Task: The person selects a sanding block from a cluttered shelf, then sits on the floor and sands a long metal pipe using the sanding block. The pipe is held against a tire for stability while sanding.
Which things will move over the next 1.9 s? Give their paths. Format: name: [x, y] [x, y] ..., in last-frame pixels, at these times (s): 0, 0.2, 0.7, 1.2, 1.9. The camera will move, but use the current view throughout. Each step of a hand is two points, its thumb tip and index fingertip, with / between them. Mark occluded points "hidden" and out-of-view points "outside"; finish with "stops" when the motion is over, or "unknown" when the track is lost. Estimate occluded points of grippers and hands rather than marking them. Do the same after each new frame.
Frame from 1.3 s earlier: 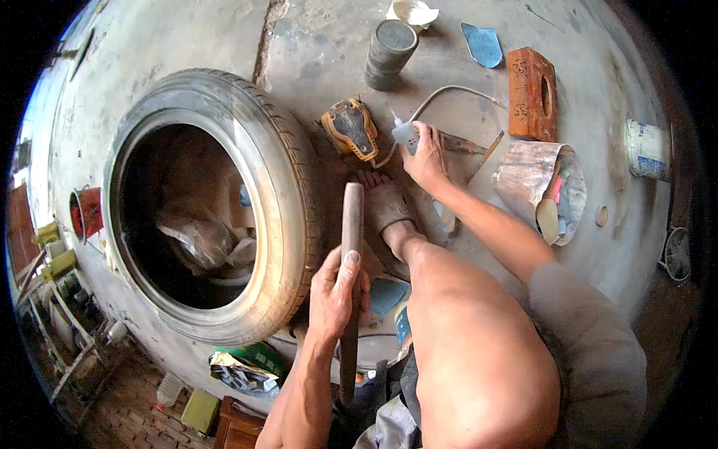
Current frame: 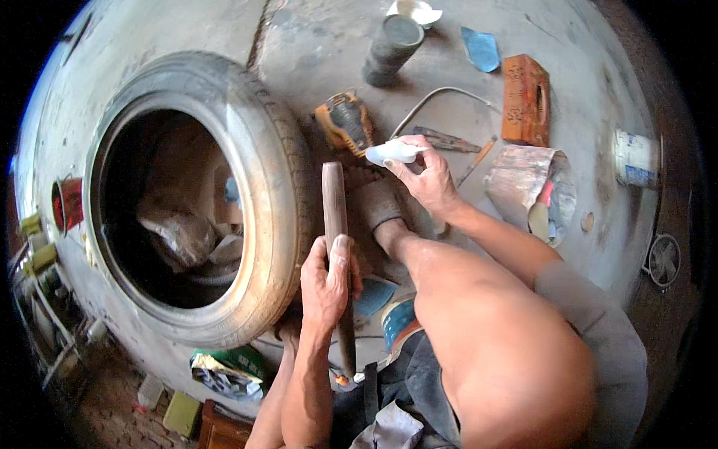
long brown rod: [340, 267] [344, 276] [314, 274] [344, 266] hidden
small white glue bottle: [392, 153] [418, 156] [417, 166] [417, 167] [412, 179]
left hand: [340, 236]/[351, 246] [348, 238]/[356, 253] [324, 247]/[320, 249] [345, 243]/[337, 239] [347, 248]/[333, 239]
right hand: [390, 167]/[398, 145] [414, 162]/[427, 147] [414, 173]/[424, 156] [416, 174]/[424, 159] [409, 185]/[415, 171]

